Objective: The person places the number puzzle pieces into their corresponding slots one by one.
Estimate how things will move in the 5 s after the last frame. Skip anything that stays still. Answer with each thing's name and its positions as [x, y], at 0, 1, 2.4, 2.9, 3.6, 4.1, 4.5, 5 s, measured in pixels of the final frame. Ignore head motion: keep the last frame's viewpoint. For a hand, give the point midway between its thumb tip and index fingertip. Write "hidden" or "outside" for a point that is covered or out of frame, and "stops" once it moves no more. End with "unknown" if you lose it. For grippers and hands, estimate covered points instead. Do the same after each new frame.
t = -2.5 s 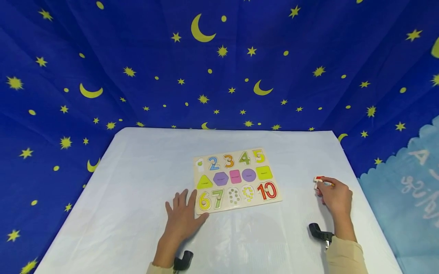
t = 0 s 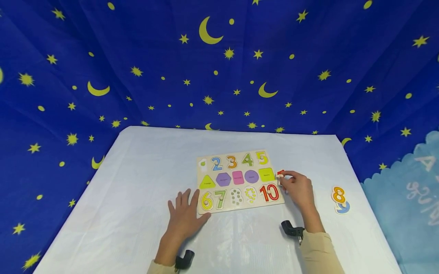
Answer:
red number 1 puzzle piece: [280, 177] [258, 172] [238, 169] [230, 169] [219, 165] [213, 165] [206, 165] [203, 164]
right hand: [280, 177] [258, 172] [236, 169] [227, 169] [218, 165] [211, 166] [204, 166] [200, 165]

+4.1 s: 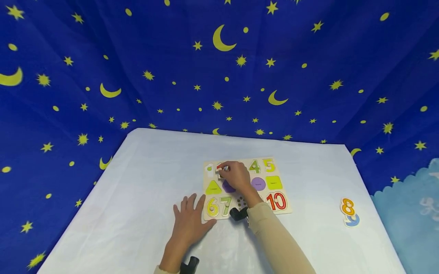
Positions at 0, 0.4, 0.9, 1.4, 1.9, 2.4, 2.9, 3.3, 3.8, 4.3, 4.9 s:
red number 1 puzzle piece: [220, 170] [214, 170] stops
right hand: [218, 171] [211, 170] [207, 170] [208, 170] [208, 170] [211, 175] [221, 176] [234, 178] [250, 178] [270, 181] [291, 186]

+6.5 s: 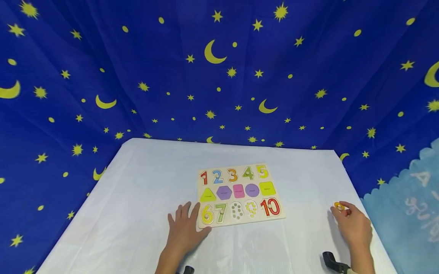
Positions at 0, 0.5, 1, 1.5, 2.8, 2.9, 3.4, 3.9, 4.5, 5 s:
orange number 8 puzzle piece: [340, 208] [340, 209] [340, 210] [339, 209] [321, 206] [319, 206] [308, 206] [296, 205] [283, 207] [276, 206]
right hand: [338, 207] [340, 212] [343, 209] [342, 209] [324, 205] [321, 205] [309, 205] [296, 204] [284, 205] [278, 205]

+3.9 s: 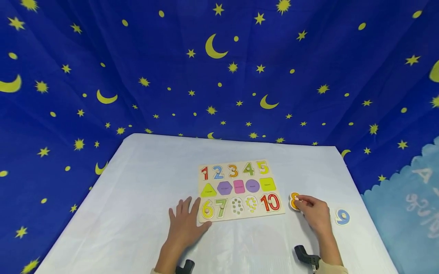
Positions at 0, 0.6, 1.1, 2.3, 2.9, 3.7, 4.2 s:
orange number 8 puzzle piece: [296, 201] [284, 203] [276, 202] [257, 202] [241, 203] [237, 205] [237, 205]
right hand: [296, 200] [284, 201] [278, 201] [256, 201] [241, 203] [235, 203] [247, 195]

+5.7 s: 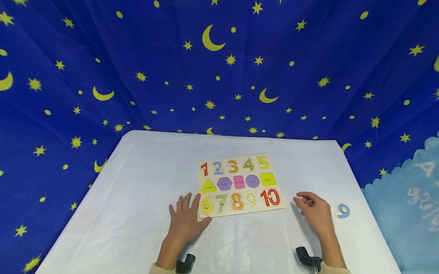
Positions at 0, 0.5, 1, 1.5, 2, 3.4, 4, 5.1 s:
blue number 9 puzzle piece: [342, 211] [342, 211] [342, 211] [342, 210] [337, 209] [310, 201] [296, 198] [277, 196]
right hand: [295, 197] [322, 201] [344, 210] [346, 211] [340, 209] [312, 200] [298, 198] [279, 196]

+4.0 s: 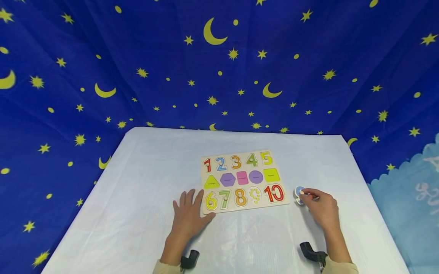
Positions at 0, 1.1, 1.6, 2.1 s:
blue number 9 puzzle piece: [300, 195] [281, 193] [271, 192] [259, 194]
right hand: [302, 194] [283, 192] [272, 193] [260, 194]

